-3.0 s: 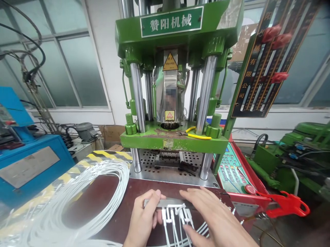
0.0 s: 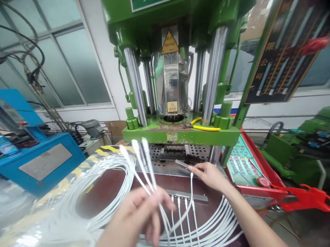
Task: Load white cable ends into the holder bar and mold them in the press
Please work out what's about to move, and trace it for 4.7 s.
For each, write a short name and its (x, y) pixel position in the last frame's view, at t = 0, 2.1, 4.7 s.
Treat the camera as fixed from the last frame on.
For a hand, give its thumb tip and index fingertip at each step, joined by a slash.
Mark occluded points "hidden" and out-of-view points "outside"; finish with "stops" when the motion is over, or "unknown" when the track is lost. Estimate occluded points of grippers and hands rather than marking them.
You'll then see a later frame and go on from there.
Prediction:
metal holder bar: (188, 167) (186, 167) (187, 177)
right hand: (191, 167)/(196, 177) (185, 169)/(189, 175) (202, 203)/(197, 194)

